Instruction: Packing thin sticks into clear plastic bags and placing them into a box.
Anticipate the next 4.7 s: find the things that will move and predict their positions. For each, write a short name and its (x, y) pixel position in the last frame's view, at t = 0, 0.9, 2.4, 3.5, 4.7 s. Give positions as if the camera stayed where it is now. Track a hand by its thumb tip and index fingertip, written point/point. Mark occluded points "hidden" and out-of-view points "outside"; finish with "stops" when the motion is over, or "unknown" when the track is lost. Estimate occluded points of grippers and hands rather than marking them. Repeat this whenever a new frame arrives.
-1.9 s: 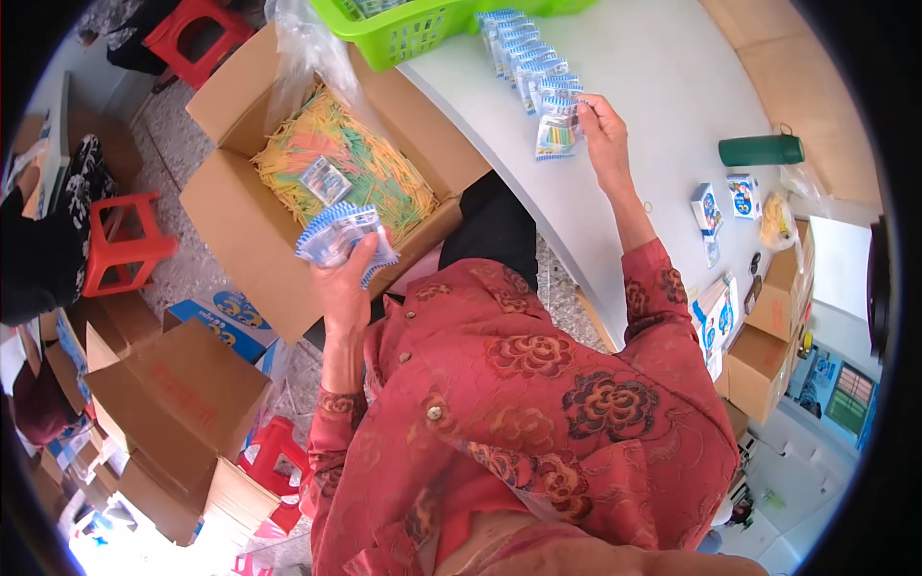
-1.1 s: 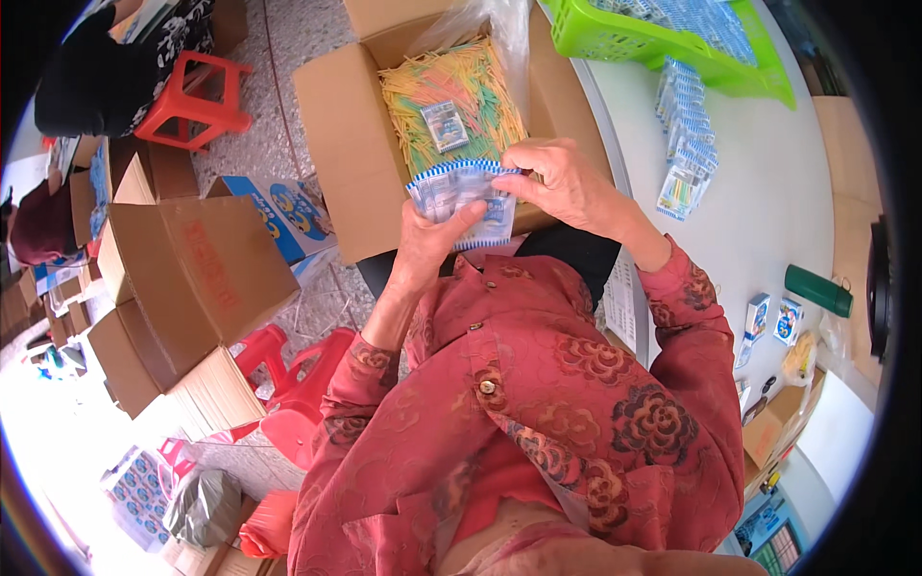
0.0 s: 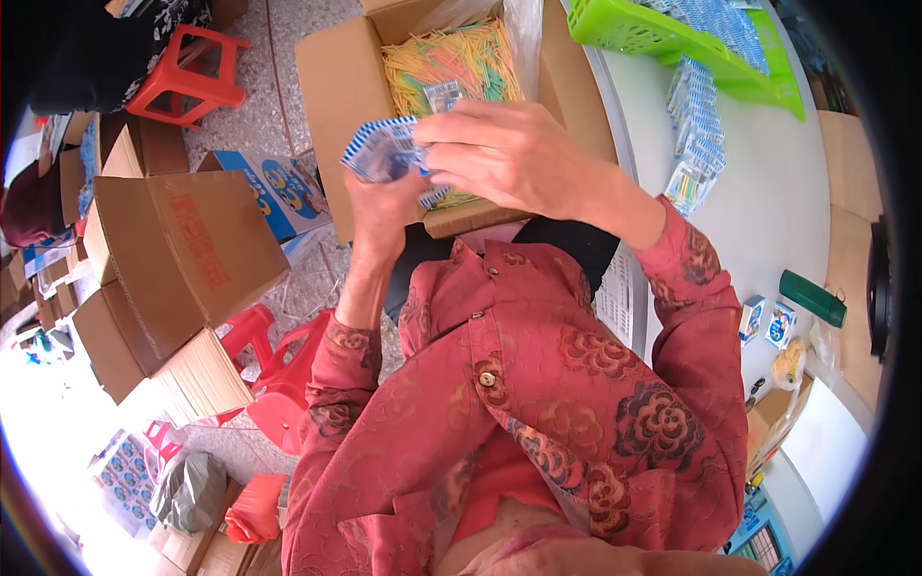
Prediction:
stack of clear bags with blue striped edges: (379, 153) (306, 190) (318, 199) (397, 188) (406, 183)
small clear blue-edged bag: (429, 170) (352, 172) (364, 184) (440, 189) (448, 184)
bunch of thin yellow and green sticks: hidden hidden (456, 151) (475, 116) (455, 146)
left hand: (432, 165)/(417, 137) (358, 181)/(331, 161) (369, 193)/(346, 175) (441, 195)/(429, 177) (450, 189)/(441, 173)
right hand: (446, 169)/(449, 157) (449, 161)/(455, 155) (446, 169)/(453, 169) (447, 159)/(444, 145) (455, 144)/(439, 140)

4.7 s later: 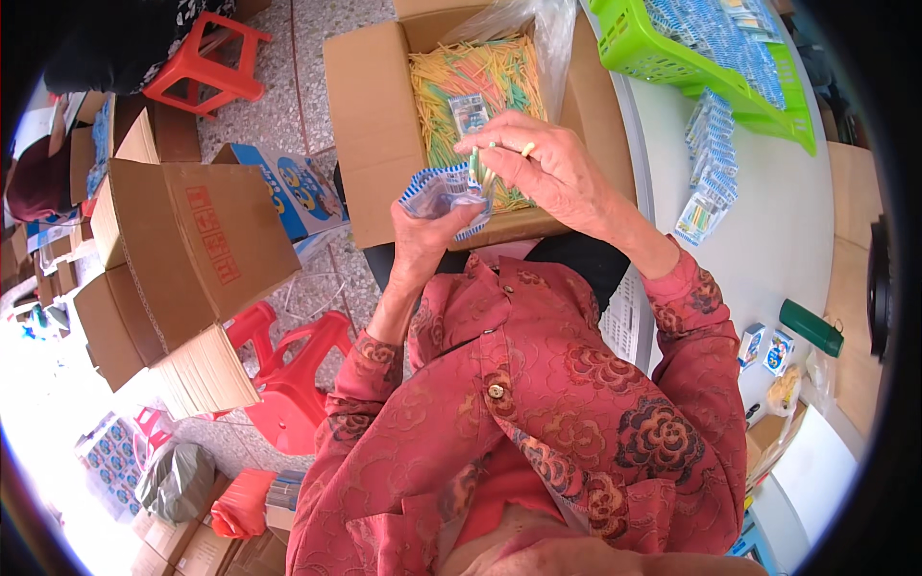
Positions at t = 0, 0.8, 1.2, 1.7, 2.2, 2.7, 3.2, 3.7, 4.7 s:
stack of clear bags with blue striped edges: (431, 194) (416, 196) (341, 198) (334, 211) (353, 208) (410, 197) (424, 200) (417, 201) (416, 184)
small clear blue-edged bag: (473, 199) (461, 206) (403, 187) (397, 195) (411, 196) (463, 196) (488, 198) (481, 196) (487, 182)
bunch of thin yellow and green sticks: (487, 163) (471, 166) (386, 167) (379, 177) (400, 178) (466, 179) (497, 174) (486, 177) (494, 165)
few thin green sticks: hidden hidden hidden hidden hidden (502, 147) (518, 132) (503, 148) (503, 153)
left hand: (475, 203)/(466, 187) (465, 205)/(453, 181) (398, 196)/(381, 169) (386, 205)/(369, 182) (402, 207)/(388, 182) (451, 204)/(445, 182) (469, 211)/(460, 190) (466, 210)/(454, 185) (476, 197)/(458, 165)
right hand: (488, 161)/(471, 156) (451, 183)/(430, 141) (463, 134)/(460, 132) (457, 188)/(470, 181) (477, 181)/(486, 177) (495, 170)/(490, 155) (503, 160)/(498, 148) (500, 174)/(496, 162) (520, 169)/(507, 157)

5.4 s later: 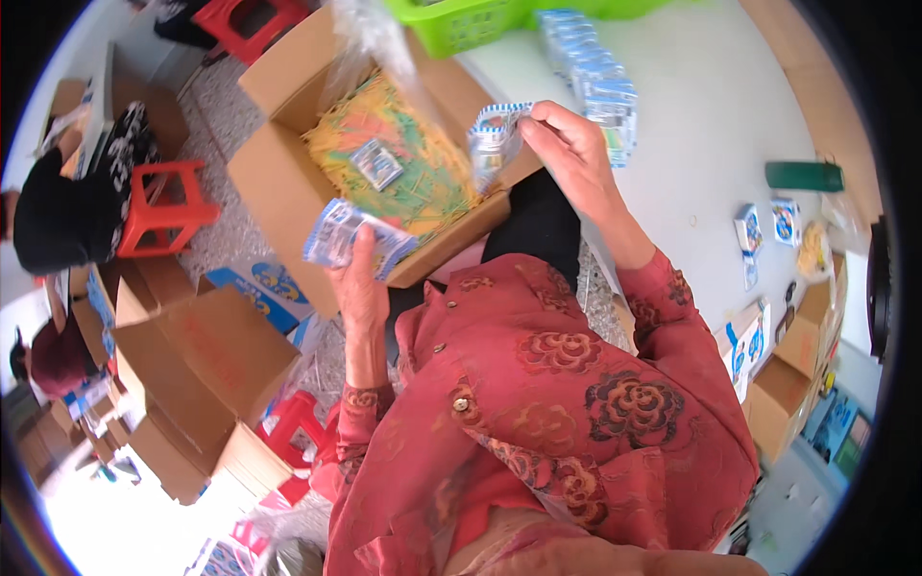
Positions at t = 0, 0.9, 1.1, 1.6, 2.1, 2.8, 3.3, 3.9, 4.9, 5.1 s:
stack of clear bags with blue striped edges: (350, 239) (415, 218) (400, 228) (370, 245) (355, 248) (279, 286) (291, 278) (292, 279) (318, 275) (323, 271)
small clear blue-edged bag: (494, 141) (611, 148) stops
small clear blue-edged bag: hidden hidden (441, 226) (411, 252) (390, 251) (312, 258) (324, 255) (324, 258) (353, 257) (357, 254)
bunch of thin yellow and green sticks: (491, 151) (610, 150) stops
bunch of thin yellow and green sticks: hidden hidden hidden hidden hidden hidden hidden hidden (431, 220) (385, 149)
left hand: (366, 229)/(363, 215) (451, 222)/(435, 202) (439, 230)/(427, 210) (413, 249)/(396, 229) (399, 248)/(374, 229) (317, 267)/(291, 259) (328, 262)/(307, 257) (328, 262)/(307, 257) (355, 264)/(335, 258) (359, 259)/(343, 254)
right hand: (524, 132)/(516, 134) (489, 205)/(485, 178) (440, 219)/(446, 199) (409, 230)/(401, 217) (403, 244)/(385, 235) (397, 191)/(398, 193) (409, 208)/(416, 201) (420, 209)/(422, 204) (425, 226)/(431, 215) (378, 184)/(381, 179)

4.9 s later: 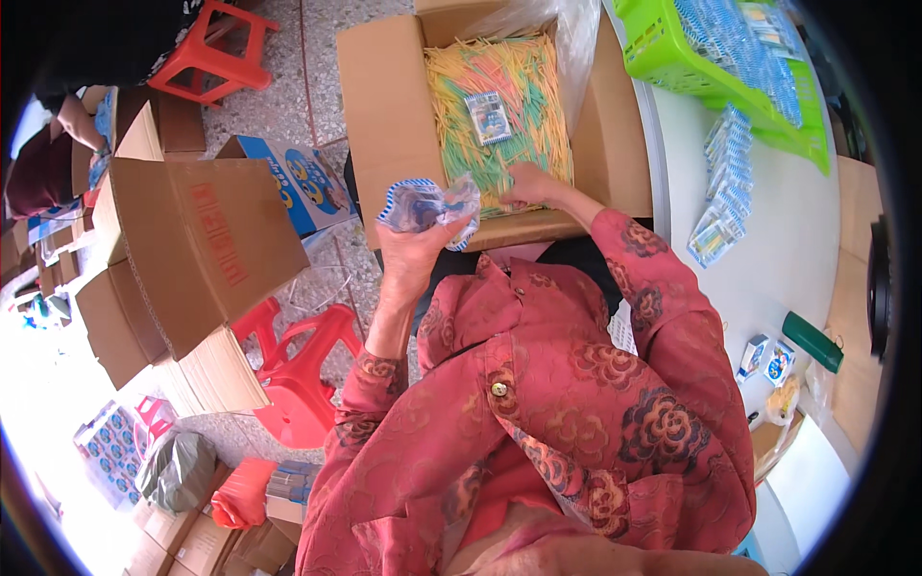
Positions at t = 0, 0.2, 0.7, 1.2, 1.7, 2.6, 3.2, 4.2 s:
stack of clear bags with blue striped edges: (411, 206) (419, 204) (465, 191) (464, 184) (466, 181) (466, 185) (467, 195) (494, 194)
small clear blue-edged bag: (461, 207) (468, 206) (497, 204) (502, 203) (511, 198) (514, 202) (519, 203) (624, 183)
bunch of thin yellow and green sticks: (509, 199) (540, 120) (543, 145) (531, 165) (530, 178) (529, 177) (520, 181) (618, 191)
left hand: (460, 216)/(439, 198) (467, 213)/(451, 199) (497, 207)/(491, 188) (508, 197)/(500, 175) (514, 197)/(504, 174) (515, 201)/(503, 173) (516, 211)/(512, 188) (515, 200)/(518, 191)
right hand: (502, 202)/(510, 194) (514, 148)/(517, 144) (522, 185)/(524, 172) (516, 186)/(521, 163) (541, 155)/(520, 147) (555, 180)/(551, 165) (564, 136)/(552, 131) (655, 186)/(643, 179)

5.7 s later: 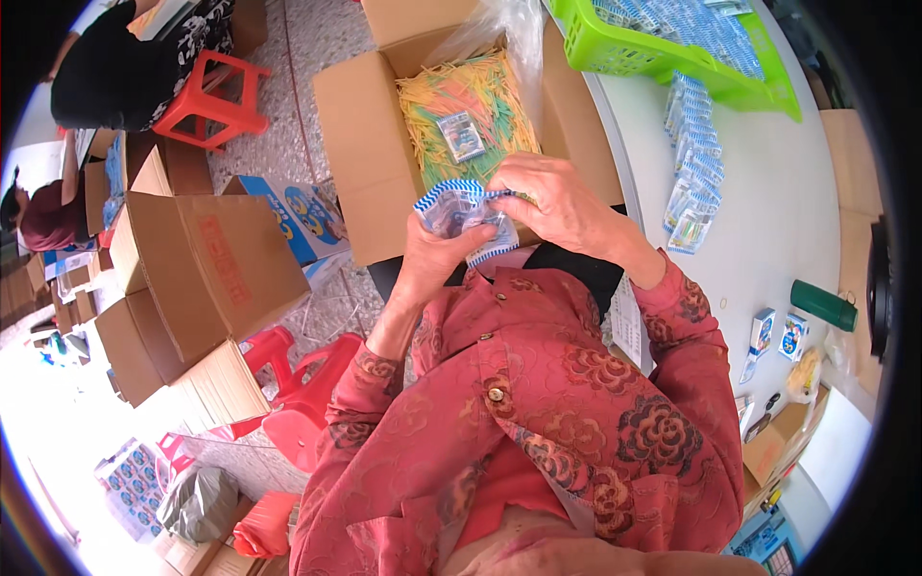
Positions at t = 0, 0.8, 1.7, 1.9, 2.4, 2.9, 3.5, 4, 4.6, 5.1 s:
stack of clear bags with blue striped edges: (451, 209) (377, 184) (361, 206) (363, 205) (370, 204) (369, 205) (373, 208) (371, 212) (414, 213) (429, 214)
small clear blue-edged bag: (494, 229) (426, 185) (405, 202) (406, 201) (412, 201) (412, 201) (418, 206) (415, 210) (454, 219) (466, 226)
bunch of thin green sticks: hidden hidden hidden hidden hidden hidden hidden (502, 195) (498, 147) (483, 176)
left hand: (489, 227)/(481, 205) (431, 186)/(409, 171) (407, 204)/(387, 189) (408, 204)/(388, 189) (416, 206)/(391, 189) (413, 204)/(396, 189) (418, 208)/(399, 192) (417, 213)/(398, 197) (455, 220)/(441, 205) (466, 222)/(459, 206)
right hand: (498, 207)/(503, 192) (453, 149)/(455, 146) (496, 175)/(499, 170) (497, 171)/(497, 169) (492, 178)/(501, 168) (491, 179)/(499, 169) (487, 179)/(496, 171) (496, 197)/(501, 195) (493, 151)/(485, 146) (474, 187)/(472, 179)

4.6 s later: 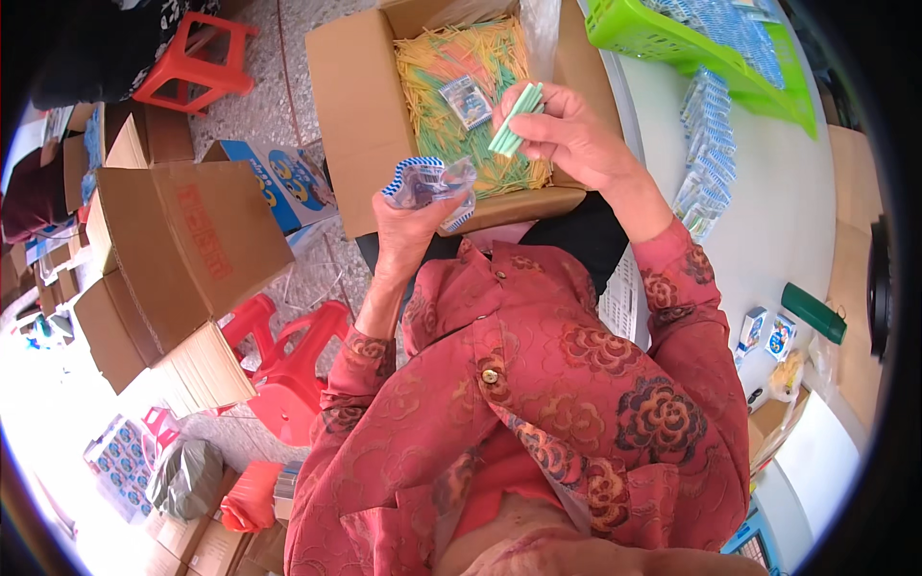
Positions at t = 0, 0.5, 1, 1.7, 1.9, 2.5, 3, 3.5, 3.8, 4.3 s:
stack of clear bags with blue striped edges: (415, 183) (432, 185) (428, 180) (388, 178) (385, 180) (385, 181) (399, 181) (419, 179) (422, 178) (411, 173)
small clear blue-edged bag: (458, 192) (471, 199) (472, 198) (445, 183) (440, 182) (437, 183) (447, 185) (460, 183) (463, 183) (466, 177)
bunch of thin green sticks: (516, 120) (498, 148) (474, 165) (434, 155) (430, 158) (430, 159) (445, 161) (455, 156) stops
few thin pale sticks: hidden hidden hidden hidden hidden hidden (508, 117) (475, 134) (479, 143) (483, 141)
left hand: (459, 193)/(445, 176) (472, 196)/(464, 178) (475, 191)/(467, 172) (448, 184)/(434, 157) (439, 185)/(426, 161) (437, 186)/(426, 161) (448, 186)/(439, 163) (461, 189)/(452, 167) (466, 191)/(456, 167) (469, 187)/(459, 159)
right hand: (511, 123)/(500, 117) (489, 161)/(486, 151) (479, 181)/(472, 157) (494, 125)/(479, 111) (503, 156)/(495, 152) (498, 175)/(499, 171) (498, 111)/(496, 107) (476, 148)/(477, 139) (474, 156)/(477, 143) (501, 157)/(487, 141)

